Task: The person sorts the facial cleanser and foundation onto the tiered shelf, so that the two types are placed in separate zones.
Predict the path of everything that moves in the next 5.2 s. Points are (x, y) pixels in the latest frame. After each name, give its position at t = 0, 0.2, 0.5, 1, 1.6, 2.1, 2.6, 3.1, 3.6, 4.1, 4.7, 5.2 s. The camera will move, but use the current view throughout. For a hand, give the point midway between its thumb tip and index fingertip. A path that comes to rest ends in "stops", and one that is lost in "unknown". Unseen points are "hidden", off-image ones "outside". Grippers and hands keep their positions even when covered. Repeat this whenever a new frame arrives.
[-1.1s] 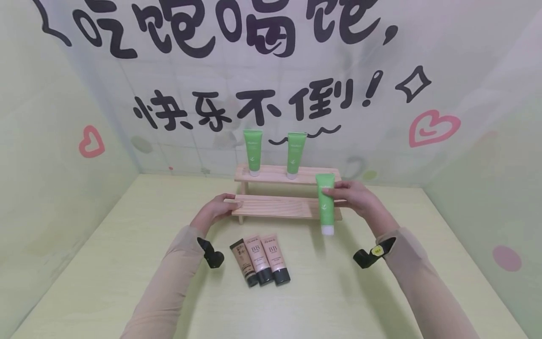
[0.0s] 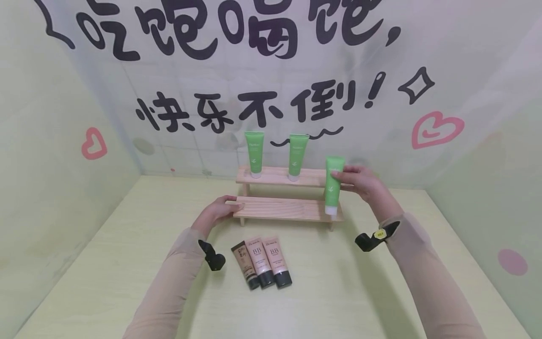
green facial cleanser tube: (333, 185) (333, 181) (335, 172) (336, 161) stops
right hand: (335, 173) (336, 169) (337, 161) (340, 150) (340, 144) (337, 145) (339, 148) (341, 155) (344, 168) (344, 176) (337, 187) (324, 194)

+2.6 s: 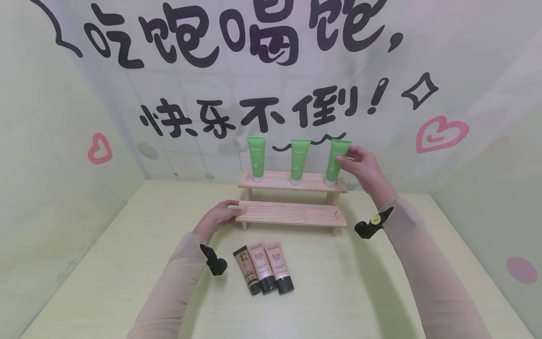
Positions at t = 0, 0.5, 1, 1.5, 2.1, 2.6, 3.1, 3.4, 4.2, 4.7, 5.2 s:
right hand: (341, 153) (343, 160) (347, 173) (346, 181) (339, 193) (325, 199) (314, 208) (306, 214) (294, 229) (289, 238) (284, 246)

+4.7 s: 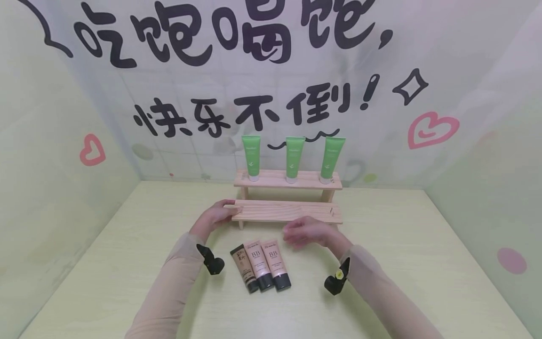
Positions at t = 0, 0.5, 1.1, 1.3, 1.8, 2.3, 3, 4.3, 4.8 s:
pink BB cream tube: (275, 265) (275, 265) (275, 265) (275, 264) (276, 265) (277, 265) (279, 262) (269, 222) (265, 214)
right hand: (285, 235) (281, 243) (277, 246) (275, 248) (273, 251) (273, 256) (275, 253) (268, 212) (265, 204)

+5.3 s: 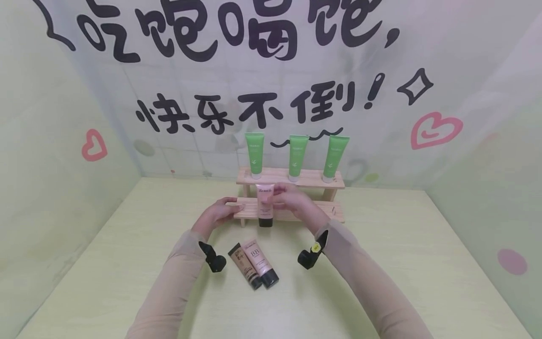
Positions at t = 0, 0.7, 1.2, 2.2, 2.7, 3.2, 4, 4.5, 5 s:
pink BB cream tube: (265, 205) (258, 194) stops
right hand: (267, 197) (260, 188) (257, 187) (264, 202) (264, 212) (264, 231) (262, 251) (260, 257) (260, 261)

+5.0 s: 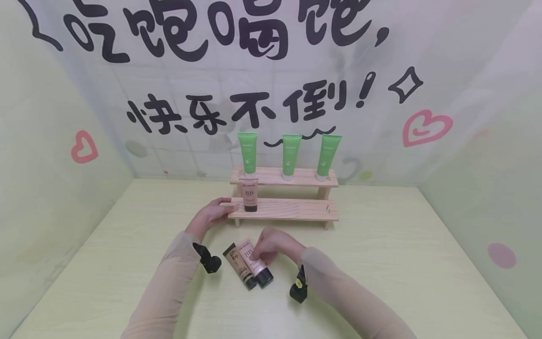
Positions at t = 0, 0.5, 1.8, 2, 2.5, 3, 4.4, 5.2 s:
pink BB cream tube: (254, 263) (254, 263) (262, 248) (266, 241) (273, 231) (281, 217) (289, 193) (289, 194)
right hand: (254, 261) (253, 261) (262, 246) (266, 238) (273, 228) (282, 214) (294, 190) (293, 191)

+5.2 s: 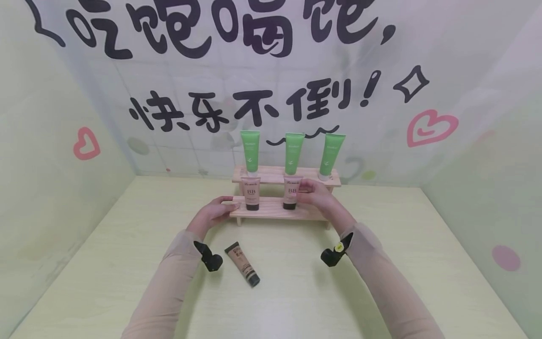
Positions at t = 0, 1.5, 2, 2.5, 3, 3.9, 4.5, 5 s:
right hand: (296, 191) (304, 202) (300, 210) (291, 219) (283, 226) (257, 245) (245, 255) (241, 263)

